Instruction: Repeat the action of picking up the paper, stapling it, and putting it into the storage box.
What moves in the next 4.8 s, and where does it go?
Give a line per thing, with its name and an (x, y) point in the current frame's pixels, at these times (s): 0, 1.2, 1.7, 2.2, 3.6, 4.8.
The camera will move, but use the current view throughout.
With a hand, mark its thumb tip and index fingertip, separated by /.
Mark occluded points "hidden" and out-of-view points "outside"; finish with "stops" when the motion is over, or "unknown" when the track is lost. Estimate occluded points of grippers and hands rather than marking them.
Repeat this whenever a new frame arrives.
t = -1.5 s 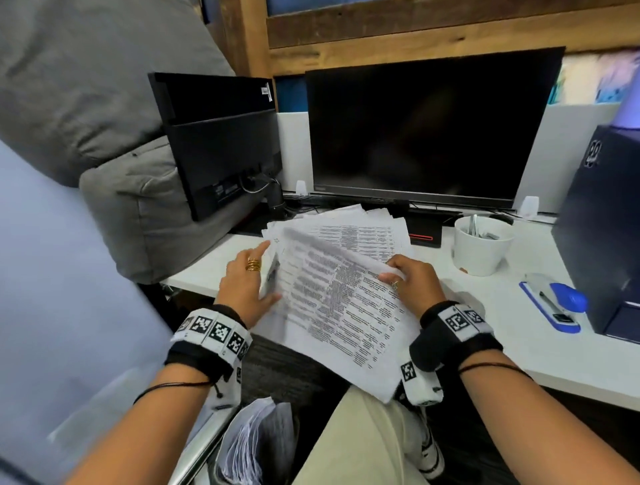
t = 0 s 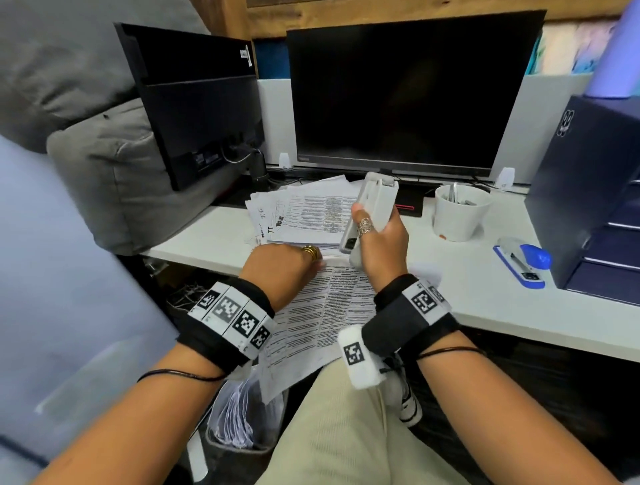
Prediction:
grey stapler: (372, 212) (357, 234) (352, 233) (377, 220) (434, 270) (434, 270)
printed paper sheets: (320, 320) (322, 332) (319, 334) (330, 329) (328, 297) (243, 354)
left hand: (325, 257)/(311, 256) (334, 265)/(318, 268) (336, 268)/(318, 269) (331, 268)/(324, 260) (309, 265)/(315, 255) (214, 348)/(214, 347)
right hand: (357, 203)/(364, 198) (347, 209)/(343, 214) (342, 211)/(339, 216) (371, 205)/(389, 204) (350, 277)/(339, 271) (269, 338)/(262, 340)

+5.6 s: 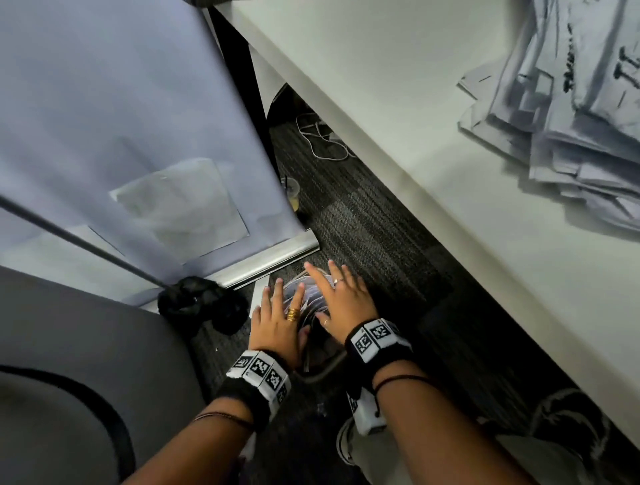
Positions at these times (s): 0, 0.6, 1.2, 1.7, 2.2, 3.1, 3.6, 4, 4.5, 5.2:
printed paper sheets with black lettering: (618, 70) (618, 70) outside outside (570, 167) (548, 360) (493, 350) (521, 378) (567, 418) (554, 404)
left hand: (312, 344)/(296, 288) (391, 92)/(403, 56) outside/(559, 100) outside/(583, 130) (468, 80)/outside unknown
right hand: (320, 311)/(307, 261) (431, 259)/(438, 159) outside outside unknown

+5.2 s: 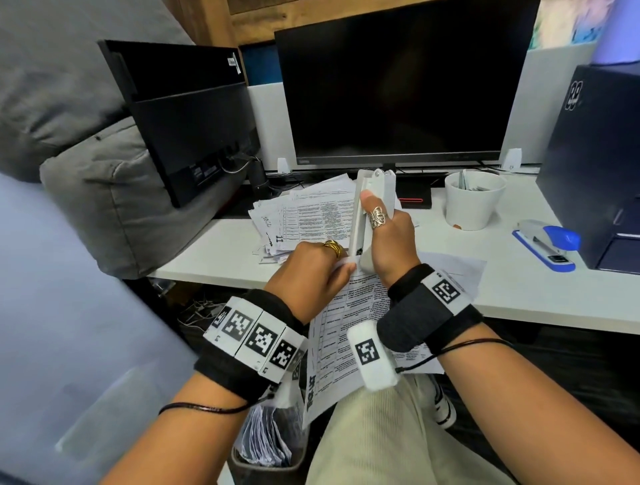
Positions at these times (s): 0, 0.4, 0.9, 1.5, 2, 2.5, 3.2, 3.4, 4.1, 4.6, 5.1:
grey stapler: (373, 215) (383, 211) (447, 250) (461, 264) stops
printed paper sheets with black lettering: (350, 320) (361, 325) (382, 323) (365, 287) (305, 275) (252, 354) (263, 373) (264, 386) (259, 385) hidden hidden
printed paper sheets marked IT: (315, 220) (315, 220) (315, 220) (315, 220) (315, 220) (315, 220) (315, 220) (315, 220) (315, 220) (315, 220) (350, 208)
left hand: (356, 260)/(335, 274) (351, 265)/(337, 278) (344, 270)/(343, 269) (337, 272)/(332, 271) (270, 272)/(244, 234) (212, 340)/(209, 343) (240, 390)/(238, 386) (260, 401)/(248, 388) (254, 396)/(238, 377) (253, 300)/(246, 282) (302, 249)/(280, 251)
right hand: (363, 191)/(353, 208) (367, 194)/(381, 199) (450, 248)/(466, 257) (385, 267)/(365, 262) (335, 251)/(332, 251) (282, 332)/(278, 331) (283, 365)/(257, 335) (288, 403)/(255, 377) (275, 381)/(258, 368) (282, 275)/(276, 274) (347, 274)/(348, 259)

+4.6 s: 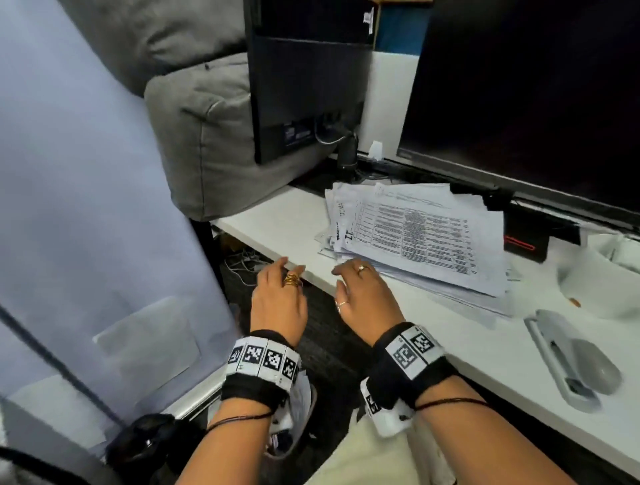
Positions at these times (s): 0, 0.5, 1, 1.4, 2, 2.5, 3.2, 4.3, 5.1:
grey stapler: (574, 358) (574, 358) (574, 358) (574, 358) (541, 332) (542, 286) (505, 279) (506, 304) (531, 330)
printed paper sheets marked IT: (420, 238) (415, 252) (390, 239) (379, 271) (371, 326) (372, 340) (369, 346) (378, 349) (398, 392)
left hand: (299, 291)/(299, 269) (371, 256)/(345, 249) (335, 237)/(336, 238) (339, 217)/(340, 203) (368, 235)/(325, 265) (384, 256)/(353, 290) (433, 318)/(416, 315) (429, 324)/(422, 321) (407, 331)/(380, 349)
right hand: (340, 280)/(333, 274) (413, 307)/(418, 287) (430, 268)/(438, 239) (482, 227)/(471, 221) (551, 304)/(581, 317) (542, 261)/(545, 280) (536, 243)/(518, 255) (541, 272)/(518, 272) (539, 307)/(547, 316)

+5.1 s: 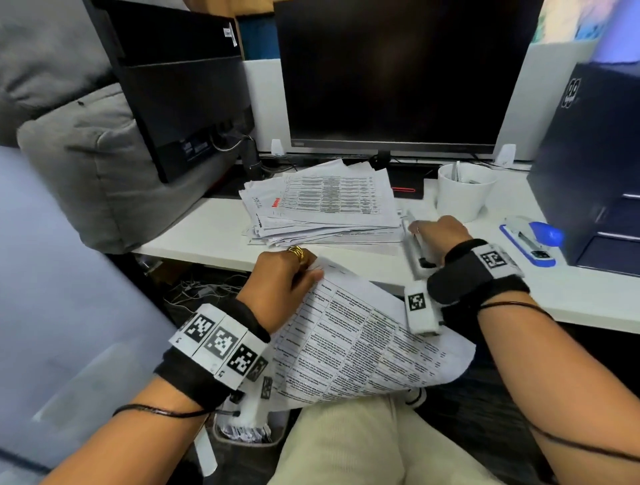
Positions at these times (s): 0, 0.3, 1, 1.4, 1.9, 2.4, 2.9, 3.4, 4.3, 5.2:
grey stapler: (417, 245) (414, 253) (423, 259) (423, 259) (423, 259) (423, 259) (423, 259) (423, 259) (423, 259) hidden
printed paper sheets marked IT: (355, 340) (350, 339) (344, 299) (235, 299) (250, 350) (255, 357) (243, 380) hidden hidden hidden
printed paper sheets with red lettering: (332, 196) (332, 196) (332, 196) (332, 196) (332, 196) (332, 196) (332, 196) (332, 196) (328, 214) (281, 227)
left hand: (322, 266)/(304, 282) (320, 271)/(305, 285) (312, 276)/(309, 268) (204, 287)/(182, 295) (210, 348)/(206, 347) (226, 358)/(227, 360) (266, 388)/(243, 375) (219, 285)/(209, 269) (289, 226)/(267, 227) (207, 230)/(195, 223)
right hand: (412, 224)/(422, 230) (410, 239)/(427, 245) (358, 263)/(348, 255) (252, 259)/(248, 257) (265, 332)/(265, 332) (267, 333)/(246, 311) (285, 392)/(255, 373) (238, 296)/(239, 297) (337, 253)/(335, 238) (354, 187)/(352, 186)

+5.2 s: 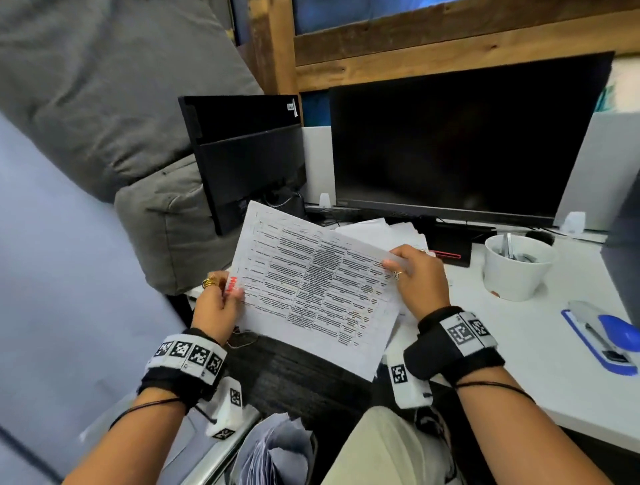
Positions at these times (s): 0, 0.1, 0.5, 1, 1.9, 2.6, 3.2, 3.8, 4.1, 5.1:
grey stapler: hidden hidden hidden (450, 335) (383, 298) (376, 310) (388, 314) (434, 311) (461, 339) (461, 347)
printed paper sheets with red lettering: (315, 288) (321, 299) (330, 347) (334, 367) (340, 388) (340, 406) (341, 406) (362, 401) (364, 402) (331, 345)
left hand: (244, 289)/(236, 282) (263, 286)/(225, 262) (319, 305)/(305, 304) (329, 320)/(321, 318) (354, 332)/(339, 328) (360, 343)/(343, 340) (361, 347)/(343, 345) (361, 349)/(355, 342) (363, 355)/(362, 341) (305, 329)/(299, 294)
right hand: (387, 261)/(386, 259) (380, 270)/(377, 266) (363, 298)/(361, 296) (441, 316)/(461, 327) (371, 277)/(368, 283) (362, 287)/(362, 297) (380, 288)/(376, 296) (416, 291)/(437, 291) (462, 307)/(476, 329) (362, 319)/(358, 319)

